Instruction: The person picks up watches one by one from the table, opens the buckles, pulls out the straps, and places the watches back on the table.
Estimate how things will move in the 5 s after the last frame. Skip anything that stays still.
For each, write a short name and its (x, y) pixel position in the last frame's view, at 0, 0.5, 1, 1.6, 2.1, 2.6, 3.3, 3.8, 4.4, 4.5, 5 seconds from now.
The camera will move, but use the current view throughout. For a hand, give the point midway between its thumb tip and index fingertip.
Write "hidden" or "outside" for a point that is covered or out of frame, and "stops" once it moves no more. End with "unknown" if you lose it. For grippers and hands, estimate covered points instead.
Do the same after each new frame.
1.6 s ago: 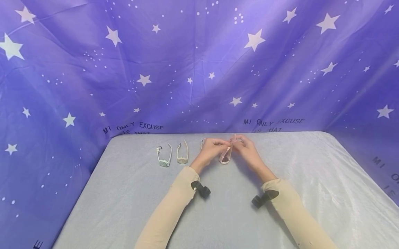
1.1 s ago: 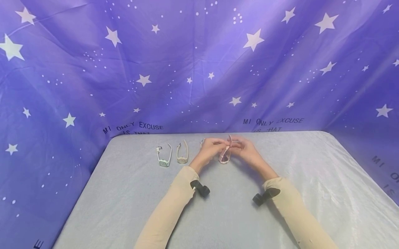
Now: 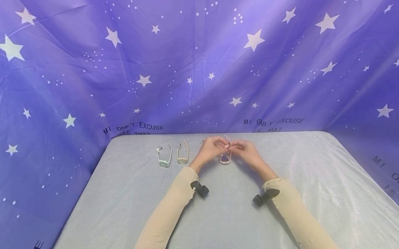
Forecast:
left hand: (231, 149) (232, 148) (231, 147) (232, 147) (231, 147) (231, 148) (228, 146) (226, 144) (225, 142) stops
right hand: (232, 147) (232, 147) (232, 147) (232, 146) (232, 147) (233, 146) (234, 146) (235, 145) (236, 144) stops

